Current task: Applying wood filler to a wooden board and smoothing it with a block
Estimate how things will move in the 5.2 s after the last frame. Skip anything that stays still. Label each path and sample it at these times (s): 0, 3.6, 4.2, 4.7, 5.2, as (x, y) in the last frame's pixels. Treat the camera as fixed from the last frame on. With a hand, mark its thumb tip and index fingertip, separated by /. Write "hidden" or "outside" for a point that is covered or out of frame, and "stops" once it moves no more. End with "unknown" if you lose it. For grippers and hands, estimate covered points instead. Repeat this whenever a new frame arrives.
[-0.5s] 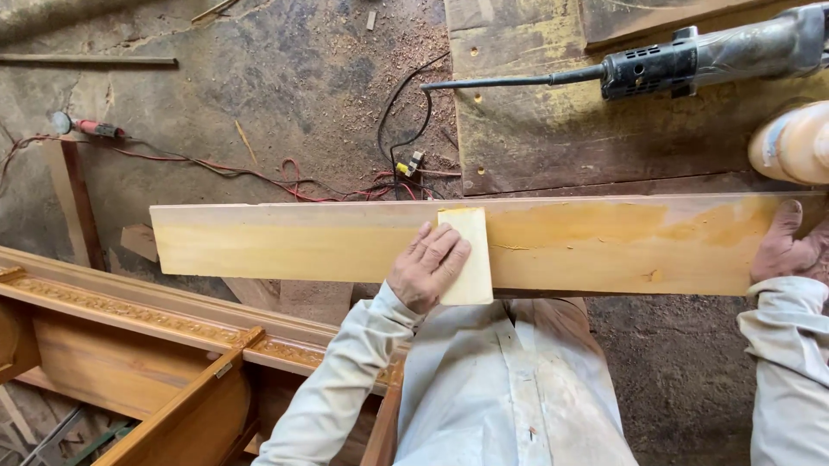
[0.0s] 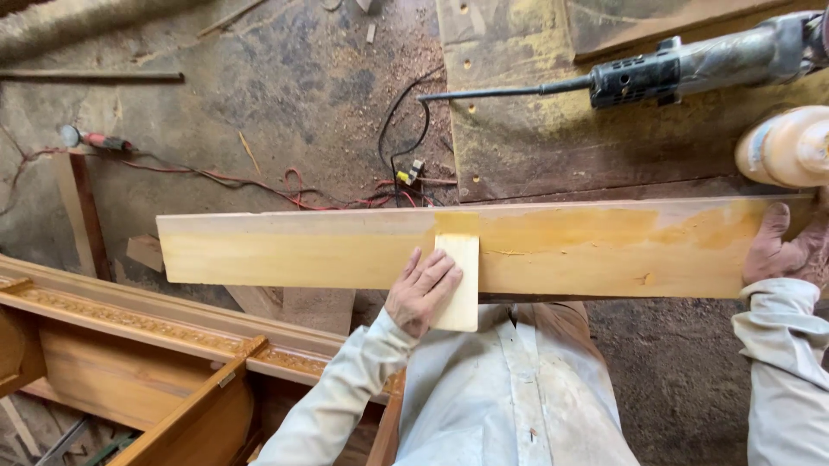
flat cream spreader block: (456, 281) (262, 249) (272, 253) (278, 242) (401, 278)
left hand: (443, 283)/(458, 270) (255, 268)/(260, 252) (266, 262)/(270, 245) (273, 255)/(279, 239) (387, 287)/(394, 266)

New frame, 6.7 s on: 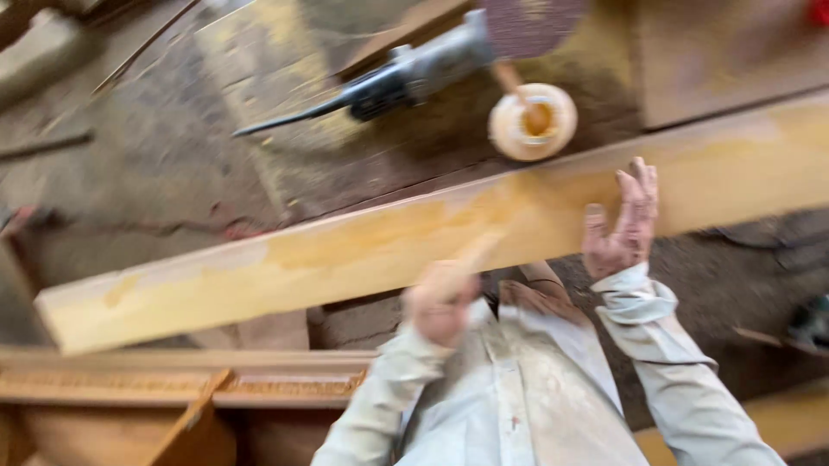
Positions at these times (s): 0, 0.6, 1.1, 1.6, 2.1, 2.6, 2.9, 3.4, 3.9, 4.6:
flat cream spreader block: (464, 263) (443, 228) (549, 200) (528, 206) (712, 147) outside outside outside outside outside
left hand: (461, 291)/(465, 269) (454, 240)/(445, 228) (557, 215)/(550, 205) (545, 221)/(541, 216) (724, 160)/(713, 149) outside outside outside outside outside
right hand: (593, 208)/(620, 174) (807, 185)/outside (780, 200)/outside (805, 199)/outside outside outside outside outside outside outside

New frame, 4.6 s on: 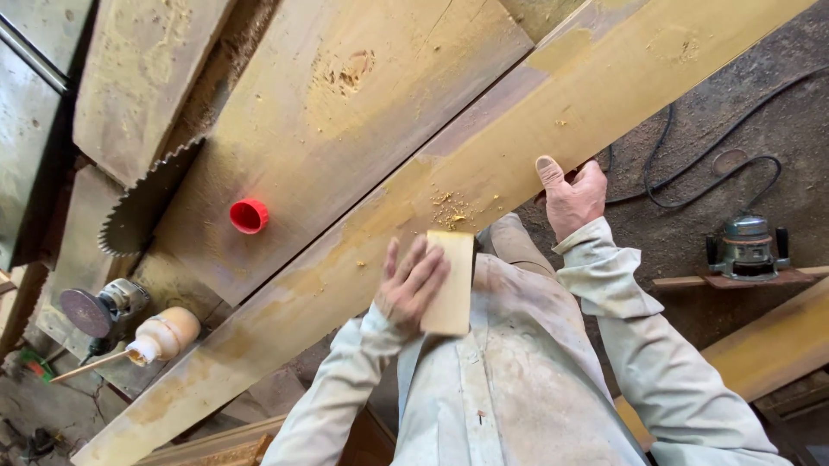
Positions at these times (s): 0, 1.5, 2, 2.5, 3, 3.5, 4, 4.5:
flat cream spreader block: (447, 282) (378, 287) (424, 216) (488, 129) (450, 125) (522, 44) (567, 0) (644, 16)
left hand: (432, 279)/(450, 264) (400, 281)/(392, 278) (457, 226)/(444, 203) (523, 140)/(513, 137) (477, 121)/(462, 128) (548, 52)/(526, 74) (590, 9)/(566, 38) (647, 41)/(637, 46)
right hand: (544, 157)/(557, 173) (608, 121)/(604, 127) (603, 155)/(566, 156) (618, 123)/(584, 132) (708, 77)/(679, 76) (706, 72)/(670, 72) (701, 73)/(666, 75) (707, 67)/(670, 72)

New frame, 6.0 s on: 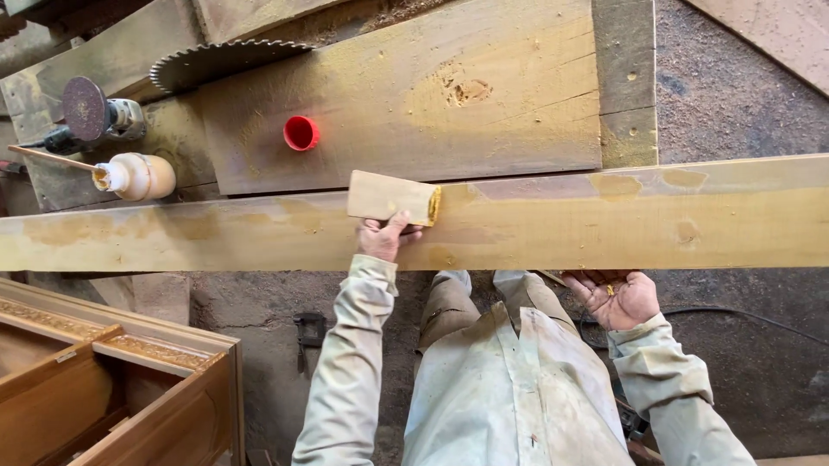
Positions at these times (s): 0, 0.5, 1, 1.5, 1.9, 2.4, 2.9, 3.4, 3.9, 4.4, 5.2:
flat cream spreader block: (394, 198) (445, 198) (219, 234) (265, 222) (407, 231) (451, 208) (584, 259) (143, 256) (158, 228) (258, 266) (31, 231)
left hand: (407, 211)/(402, 206) (455, 208)/(458, 207) (239, 245)/(234, 244) (280, 236)/(274, 230) (416, 247)/(412, 243) (480, 233)/(466, 227) (571, 270)/(574, 261) (169, 254)/(169, 258) (170, 237)/(170, 239) (251, 278)/(262, 270) (44, 239)/(45, 238)
right hand: (618, 258)/(593, 248) (620, 261)/(596, 254) (492, 257)/(472, 252) (466, 264)/(445, 259) (493, 265)/(471, 256) (545, 258)/(521, 250) (581, 278)/(579, 252) (381, 266)/(367, 266) (324, 261)/(308, 262) (351, 260)/(341, 255) (202, 271)/(192, 274)

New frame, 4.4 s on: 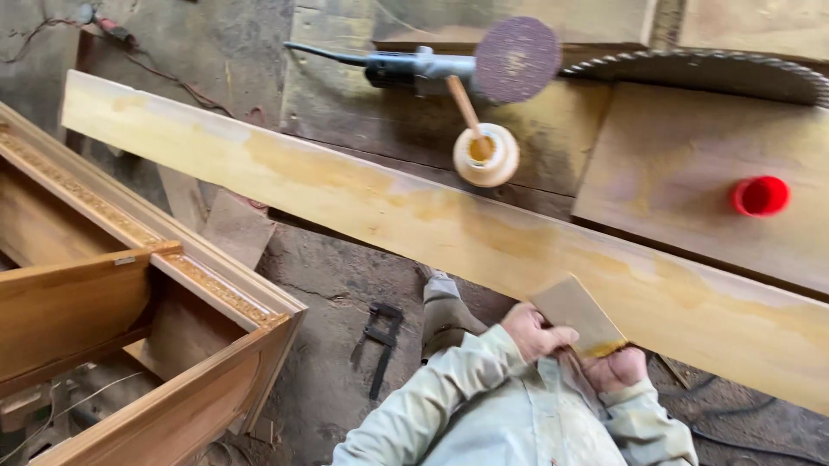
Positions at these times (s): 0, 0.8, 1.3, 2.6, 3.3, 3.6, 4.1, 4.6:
flat cream spreader block: (579, 317) (244, 150) (393, 202) (347, 191) (352, 190) (350, 189) (342, 179) (432, 142)
thin wooden stirring stick: (465, 107) (465, 107) (465, 107) (465, 107) (465, 107) (478, 118) (506, 152) (492, 174)
left hand: (571, 330)/(572, 320) (255, 165)/(254, 164) (395, 219)/(395, 216) (359, 209)/(360, 203) (360, 206)/(363, 203) (356, 203)/(359, 206) (352, 194)/(356, 196) (440, 155)/(435, 144)
right hand: (611, 324)/(588, 310) (430, 271)/(411, 269) (453, 270)/(432, 265) (559, 123)/(504, 127) (446, 136)/(488, 86) (466, 125)/(476, 120) (493, 138)/(498, 143) (486, 162)/(486, 161)

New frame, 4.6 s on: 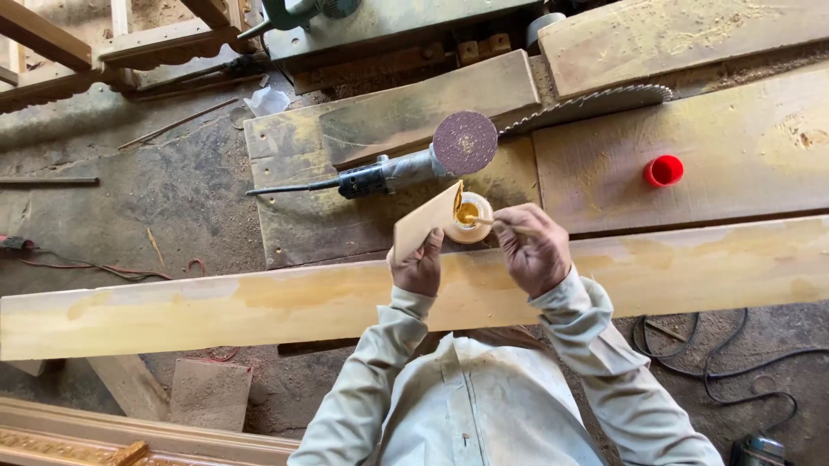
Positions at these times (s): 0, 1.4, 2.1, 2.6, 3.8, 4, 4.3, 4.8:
flat cream spreader block: (427, 223) (477, 252) (462, 262) (440, 241) (424, 200) (412, 208) (403, 213) (482, 256)
thin wooden stirring stick: (505, 227) (520, 260) (514, 247) (507, 255) (543, 259) (537, 253) (543, 237) (538, 244)
left hand: (438, 230)/(430, 223) (469, 260)/(469, 234) (444, 283)/(451, 244) (439, 244)/(449, 237) (430, 214)/(433, 213) (417, 223)/(417, 221) (412, 229)/(413, 226) (482, 271)/(480, 242)
right hand: (496, 220)/(494, 219) (501, 245)/(495, 240) (498, 235)/(495, 232) (499, 255)/(487, 253) (536, 261)/(532, 263) (530, 254)/(526, 253) (542, 235)/(539, 235) (531, 230)/(536, 238)

